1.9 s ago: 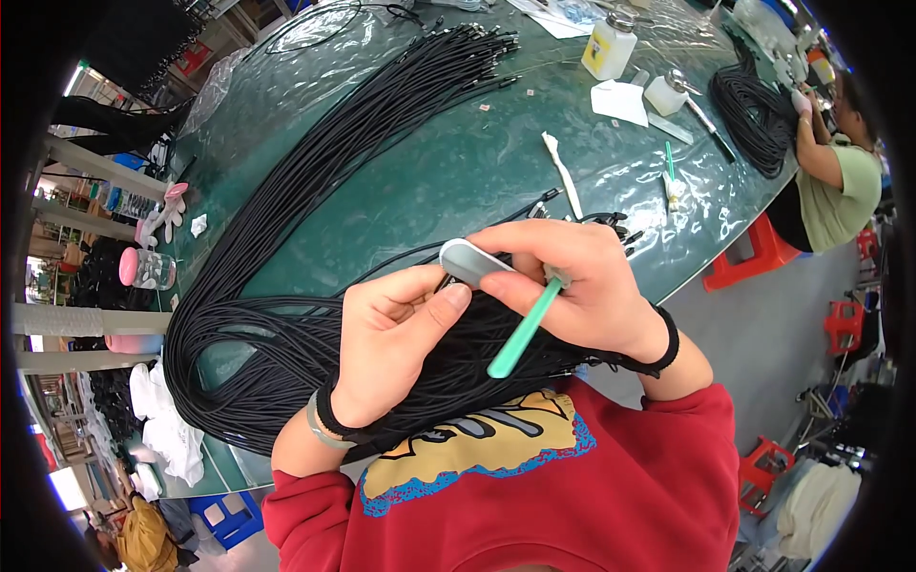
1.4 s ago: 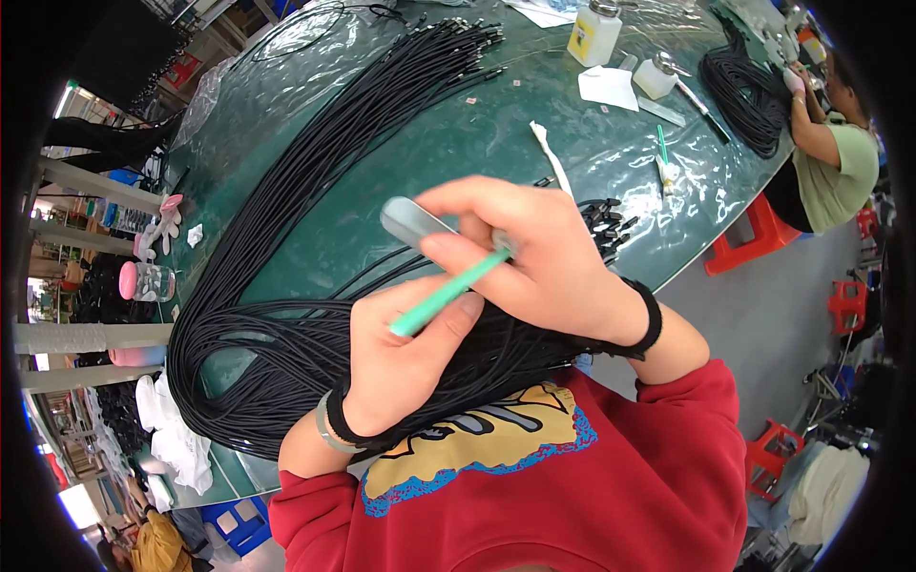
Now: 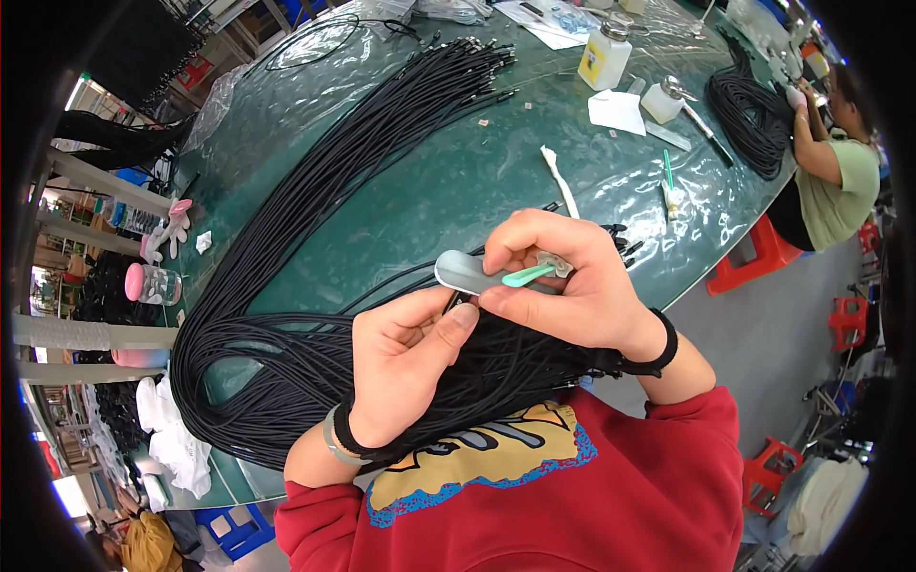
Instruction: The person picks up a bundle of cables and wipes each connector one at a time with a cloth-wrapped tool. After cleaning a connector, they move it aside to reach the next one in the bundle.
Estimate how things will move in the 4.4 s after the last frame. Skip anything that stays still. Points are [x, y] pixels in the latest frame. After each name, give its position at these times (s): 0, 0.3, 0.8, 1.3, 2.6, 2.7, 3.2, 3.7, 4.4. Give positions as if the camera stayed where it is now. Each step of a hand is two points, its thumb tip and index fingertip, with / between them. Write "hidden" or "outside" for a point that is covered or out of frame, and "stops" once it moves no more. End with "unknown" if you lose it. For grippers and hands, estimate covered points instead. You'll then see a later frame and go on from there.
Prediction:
grey flat nail file: [484, 276] [475, 280] [471, 266] [489, 223] hidden hidden [580, 169] stops
green-handled cloth-wrapped tool: [537, 272] [530, 312] [512, 244] [506, 186] [577, 150] [578, 150] [622, 138] [551, 137] [397, 47]
small bundle of black cables: hidden hidden hidden hidden hidden hidden [352, 168] [357, 156] [336, 150]
left hand: [468, 314]/[480, 303] [465, 314]/[476, 309] [479, 319]/[477, 300] [462, 306]/[464, 289] [299, 240]/[296, 226] [330, 218]/[326, 212] [349, 183]/[346, 181] [360, 173]/[352, 189] [314, 221]/[321, 235]
right hand: [490, 296]/[492, 272] [494, 299]/[495, 281] [482, 273]/[480, 258] [487, 219]/[478, 201] [575, 160]/[577, 146] [581, 160]/[586, 146] [615, 144]/[620, 130] [544, 152]/[539, 167] [333, 72]/[335, 93]

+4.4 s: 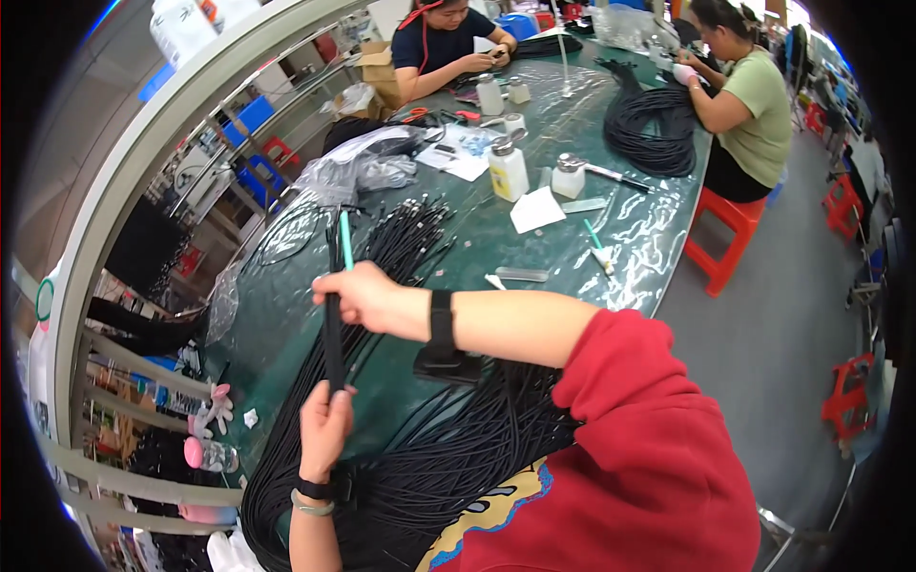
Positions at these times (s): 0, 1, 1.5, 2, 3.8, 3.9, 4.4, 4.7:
green-handled cloth-wrapped tool: [348, 250] [403, 235] [357, 257] [362, 336] [380, 334] [379, 334] [411, 298] [426, 324]
small bundle of black cables: [335, 336] [426, 334] [442, 342] [438, 377] [423, 402] [422, 402] [356, 375] [358, 379]
left hand: [336, 388]/[344, 397] [451, 346]/[467, 358] [476, 356]/[487, 373] [470, 370]/[472, 379] [453, 424]/[474, 439] [454, 426]/[475, 439] [381, 359]/[416, 347] [358, 353]/[383, 331]
right hand: [313, 281]/[320, 296] [383, 268]/[387, 298] [368, 307]/[373, 310] [373, 357]/[374, 338] [371, 370]/[396, 395] [371, 372]/[396, 397] [383, 334]/[392, 338] [398, 368]/[400, 369]

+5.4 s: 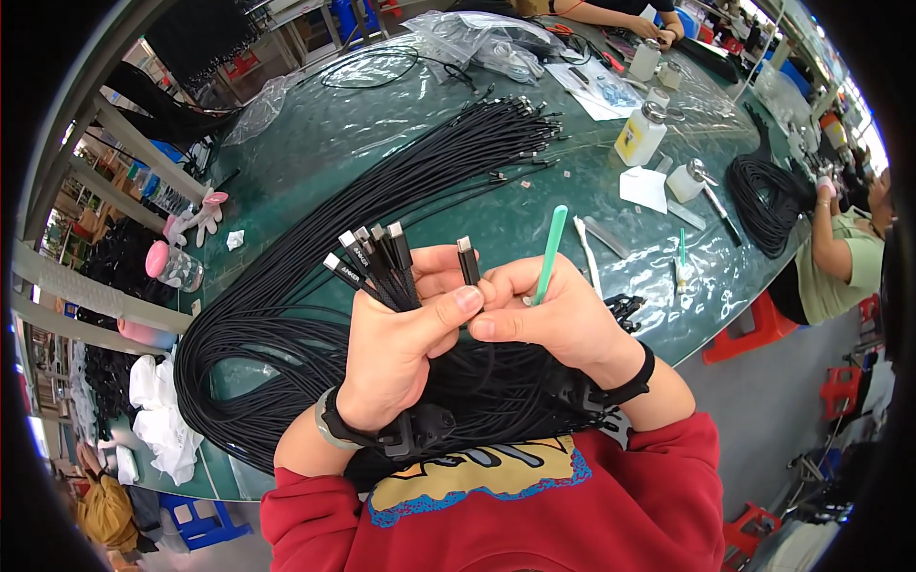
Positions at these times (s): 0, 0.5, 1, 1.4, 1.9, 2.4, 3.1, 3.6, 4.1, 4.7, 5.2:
green-handled cloth-wrapped tool: [548, 265] [538, 270] [549, 285] [563, 288] [555, 291] [565, 288] [574, 292] [556, 278] [574, 277] [570, 281] [564, 287]
small bundle of black cables: [392, 279] [387, 286] [421, 281] [392, 283] [382, 294] [394, 279] [428, 285] [454, 286] [464, 276] [464, 278] [470, 285]
left hand: [471, 292]/[462, 256] [459, 289]/[462, 260] [458, 252]/[494, 235] [470, 286]/[467, 249] [474, 306]/[458, 257] [434, 263]/[467, 230] [458, 276]/[448, 223] [452, 286]/[467, 240] [441, 255]/[473, 229] [464, 287]/[459, 240] [440, 263]/[471, 228]
right hand: [475, 326]/[489, 327] [468, 330]/[483, 324] [479, 304]/[476, 305] [477, 318]/[472, 328] [467, 343]/[492, 341] [465, 314]/[481, 314] [482, 316]/[474, 320] [470, 325]/[481, 320] [479, 299]/[480, 301] [473, 333]/[468, 315] [468, 317]/[464, 307]

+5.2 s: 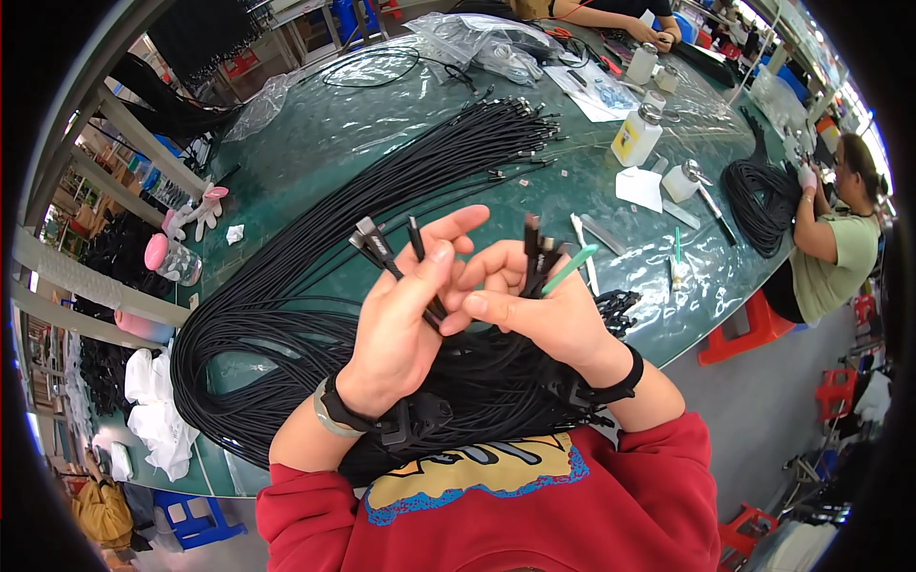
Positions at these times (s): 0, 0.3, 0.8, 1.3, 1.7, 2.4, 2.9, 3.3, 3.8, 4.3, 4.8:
green-handled cloth-wrapped tool: [564, 273] [550, 281] [561, 266] [543, 277] [538, 294] [573, 283] [566, 270] [556, 285] [559, 289] [566, 276] [554, 160]
small bundle of black cables: [472, 272] [481, 275] [481, 266] [477, 275] [485, 271] [521, 269] [520, 269] [512, 270] [510, 275] [528, 268] [504, 296]
left hand: [444, 248]/[474, 218] [473, 265]/[495, 230] [453, 255]/[456, 219] [456, 275]/[464, 234] [453, 253]/[483, 222] [454, 279]/[446, 234] [436, 252]/[472, 223] [459, 267]/[456, 219] [463, 289]/[458, 225] [527, 345]/[535, 308] [541, 335]/[553, 356]
right hand: [470, 302]/[467, 293] [469, 297]/[462, 289] [474, 291]/[468, 285] [465, 325]/[463, 306] [455, 305]/[453, 291] [474, 311]/[468, 306] [467, 310]/[474, 296] [463, 308]/[462, 297] [462, 321]/[468, 311] [480, 288]/[499, 285] [511, 225]/[499, 219]

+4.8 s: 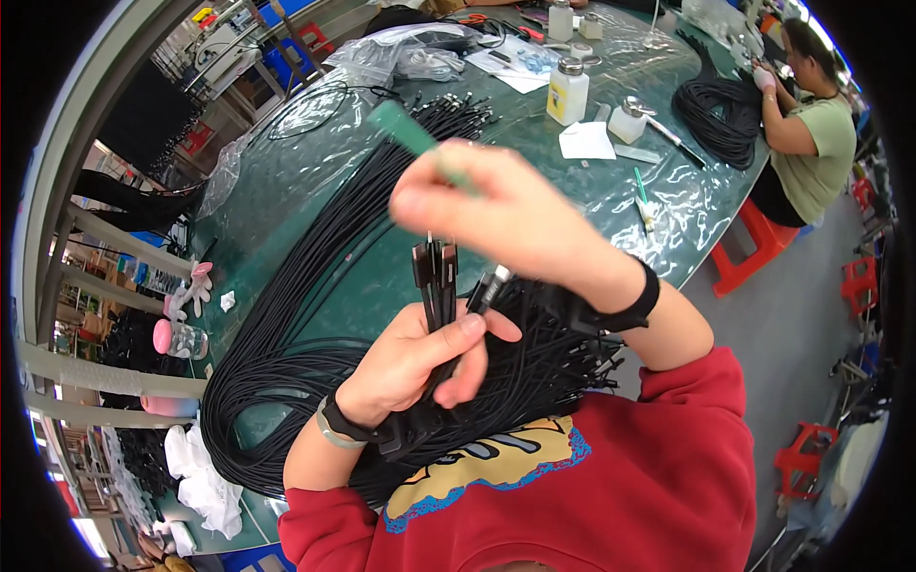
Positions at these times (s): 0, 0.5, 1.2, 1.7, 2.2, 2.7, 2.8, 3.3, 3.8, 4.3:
green-handled cloth-wrapped tool: [429, 152] [505, 170] [514, 236] [501, 224] [521, 197] [517, 210] [512, 220] [512, 208] [522, 202] [539, 172]
small bundle of black cables: [439, 290] [371, 322] [364, 330] [365, 333] [345, 328] [361, 329] [362, 327] [358, 328] [372, 332] [392, 300]
left hand: [482, 318]/[509, 335] [421, 308]/[447, 298] [414, 315]/[436, 306] [413, 317]/[436, 309] [418, 319]/[421, 302] [431, 318]/[426, 300] [431, 318]/[428, 300] [427, 313]/[425, 297] [437, 308]/[436, 290] [438, 282]/[453, 254]
right hand: [403, 226]/[401, 224] [461, 191]/[456, 229] [443, 295]/[435, 280] [436, 292]/[427, 280] [456, 272]/[452, 248] [440, 283]/[434, 265] [439, 281]/[433, 263] [443, 265]/[438, 254] [444, 272]/[442, 259] [474, 230]/[477, 221]

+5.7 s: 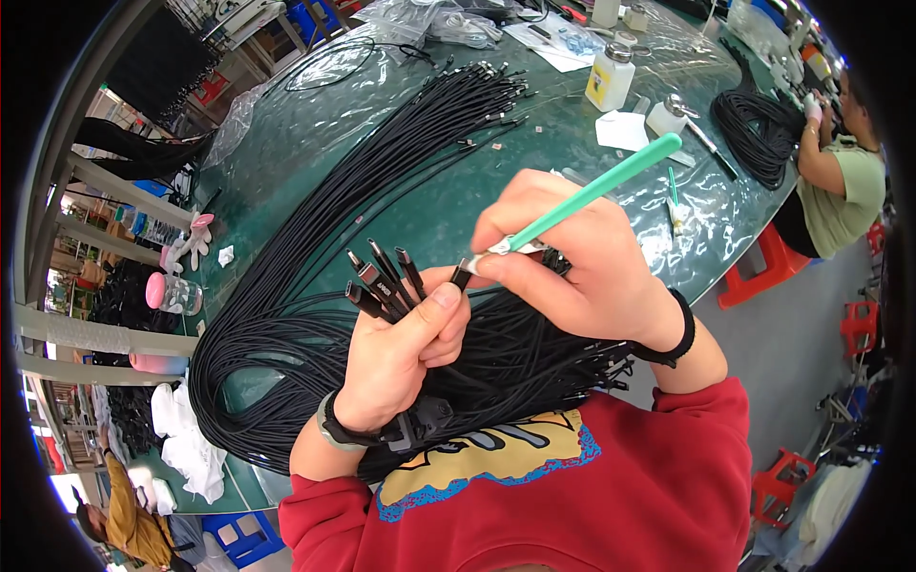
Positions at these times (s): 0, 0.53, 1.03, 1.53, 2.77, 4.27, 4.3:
green-handled cloth-wrapped tool: [575, 203] [596, 196] [586, 202] [580, 189] [570, 188] [482, 244] [476, 241]
small bundle of black cables: [392, 292] [382, 295] [378, 299] [372, 309] hidden [380, 323] [380, 329]
left hand: [446, 287]/[483, 278] [472, 302]/[473, 275] [467, 301]/[465, 275] [467, 300]/[462, 274] unknown
right hand: [492, 264]/[489, 245] [508, 265]/[505, 245] [487, 257]/[486, 240] [492, 248]/[491, 238] [498, 253]/[503, 238] [493, 280]/[462, 257] [486, 278]/[458, 257]

